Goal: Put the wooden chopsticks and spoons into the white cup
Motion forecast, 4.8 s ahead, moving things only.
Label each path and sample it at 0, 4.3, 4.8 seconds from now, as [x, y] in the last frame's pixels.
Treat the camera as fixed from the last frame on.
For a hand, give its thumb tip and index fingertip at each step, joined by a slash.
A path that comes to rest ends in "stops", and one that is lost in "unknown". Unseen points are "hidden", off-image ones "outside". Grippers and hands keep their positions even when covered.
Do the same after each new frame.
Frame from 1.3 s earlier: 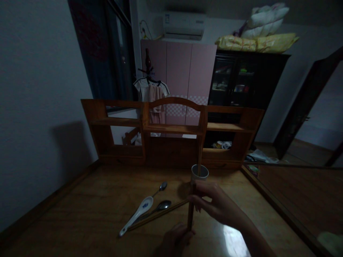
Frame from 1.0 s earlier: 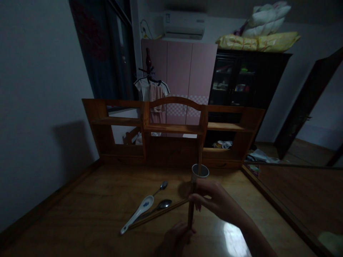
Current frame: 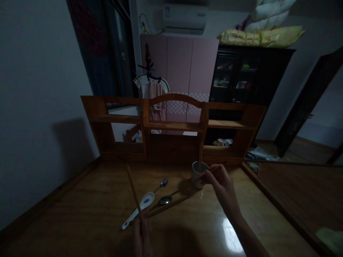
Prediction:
light wooden chopsticks: hidden [219, 213] [217, 206]
right hand: [208, 170]/[209, 170] [215, 218]/[213, 216] [214, 211]/[213, 210]

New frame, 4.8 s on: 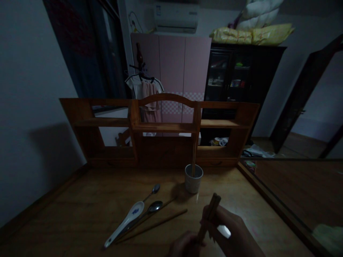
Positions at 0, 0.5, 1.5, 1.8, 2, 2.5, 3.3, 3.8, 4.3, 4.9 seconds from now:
light wooden chopsticks: [208, 218] [209, 219] [204, 220] [205, 219] [203, 218] [201, 213] [193, 200] [192, 191] [211, 152] [203, 158]
right hand: [205, 224]/[204, 223] [204, 223]/[203, 222] [201, 223]/[200, 225] [201, 223]/[198, 224] [199, 222]/[199, 226] [197, 215]/[200, 220] [192, 195]/[192, 197] [191, 188]/[193, 192] [210, 150]/[208, 152] [198, 155]/[201, 157]

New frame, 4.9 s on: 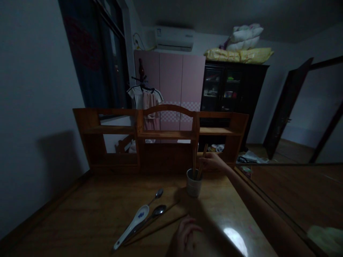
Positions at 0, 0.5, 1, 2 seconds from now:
left hand: [193, 231]/[201, 231] [194, 233]/[203, 238] stops

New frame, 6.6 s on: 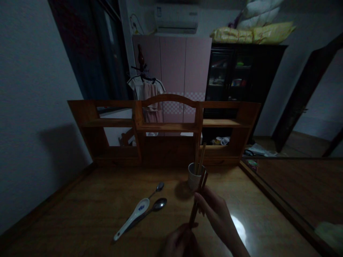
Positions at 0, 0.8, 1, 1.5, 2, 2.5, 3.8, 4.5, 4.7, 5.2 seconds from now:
dark wooden chopsticks: [198, 199] [191, 200] [187, 202] [188, 197] [189, 198] [192, 198] [192, 202] stops
right hand: [199, 195]/[196, 195] [192, 193]/[191, 194] [188, 194]/[188, 195] [188, 192]/[187, 192] [189, 191]/[190, 192] [191, 192]/[191, 193] [191, 196]/[187, 194] [190, 200]/[186, 199] stops

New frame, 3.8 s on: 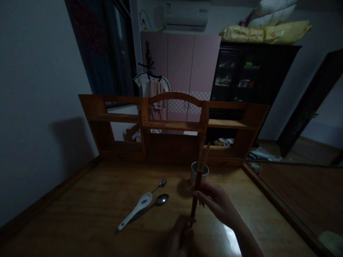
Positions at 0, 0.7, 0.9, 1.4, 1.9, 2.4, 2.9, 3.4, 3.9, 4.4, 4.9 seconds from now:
dark wooden chopsticks: [196, 199] [194, 200] [195, 200] [195, 199] [195, 200] [196, 198] [195, 198] [195, 198] [195, 198] [195, 194] [230, 146]
right hand: [196, 193]/[192, 191] [194, 197]/[191, 196] [195, 197]/[191, 195] [194, 197]/[191, 196] [195, 197]/[191, 195] [195, 195]/[193, 194] [195, 193]/[192, 194] [195, 194]/[192, 194] [195, 193]/[192, 195] [196, 190]/[193, 190] [238, 141]/[235, 142]

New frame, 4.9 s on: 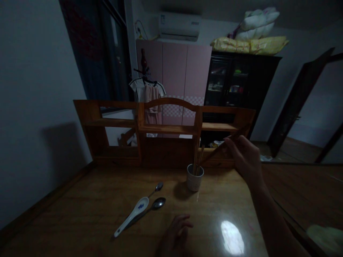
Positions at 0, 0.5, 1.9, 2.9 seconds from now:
dark wooden chopsticks: [221, 147] [206, 159] stops
left hand: [188, 227]/[193, 228] [189, 228]/[194, 231] [188, 227]/[193, 230] [176, 223]/[181, 218]
right hand: [227, 142]/[225, 143] [208, 154]/[208, 158] [205, 161]/[206, 166] [216, 174]/[212, 180]

